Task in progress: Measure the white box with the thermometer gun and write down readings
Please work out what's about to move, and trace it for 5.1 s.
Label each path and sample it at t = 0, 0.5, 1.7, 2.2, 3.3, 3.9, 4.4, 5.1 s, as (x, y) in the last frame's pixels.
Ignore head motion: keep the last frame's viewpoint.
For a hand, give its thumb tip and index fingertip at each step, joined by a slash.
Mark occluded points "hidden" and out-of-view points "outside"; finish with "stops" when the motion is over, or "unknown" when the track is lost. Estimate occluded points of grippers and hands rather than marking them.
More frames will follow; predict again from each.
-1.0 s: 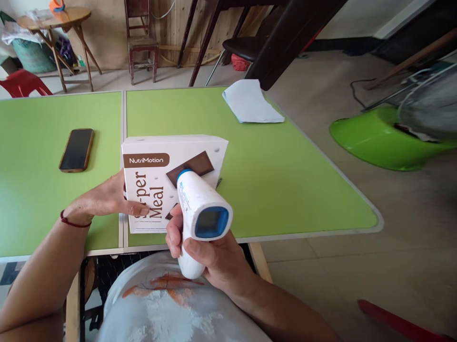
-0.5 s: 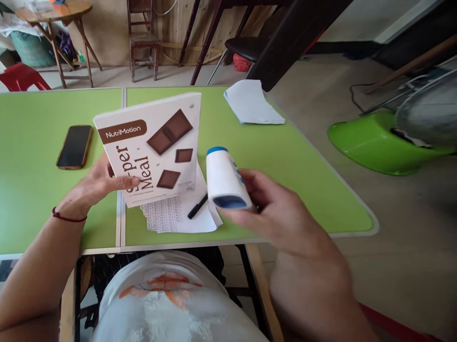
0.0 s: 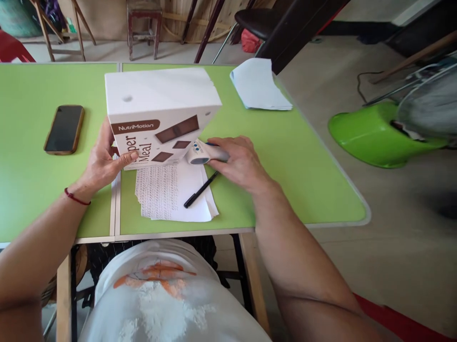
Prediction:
black pen: (201, 190) (201, 190) (227, 242) (223, 242) (225, 241) (225, 243) (238, 244) (230, 239)
left hand: (142, 157)/(130, 121) (134, 180)/(113, 180) (167, 215)/(176, 207) stops
right hand: (204, 160)/(202, 146) (221, 180)/(209, 179) (184, 215)/(187, 227) (182, 217)/(185, 226) (183, 216)/(188, 226) (185, 216)/(189, 226) stops

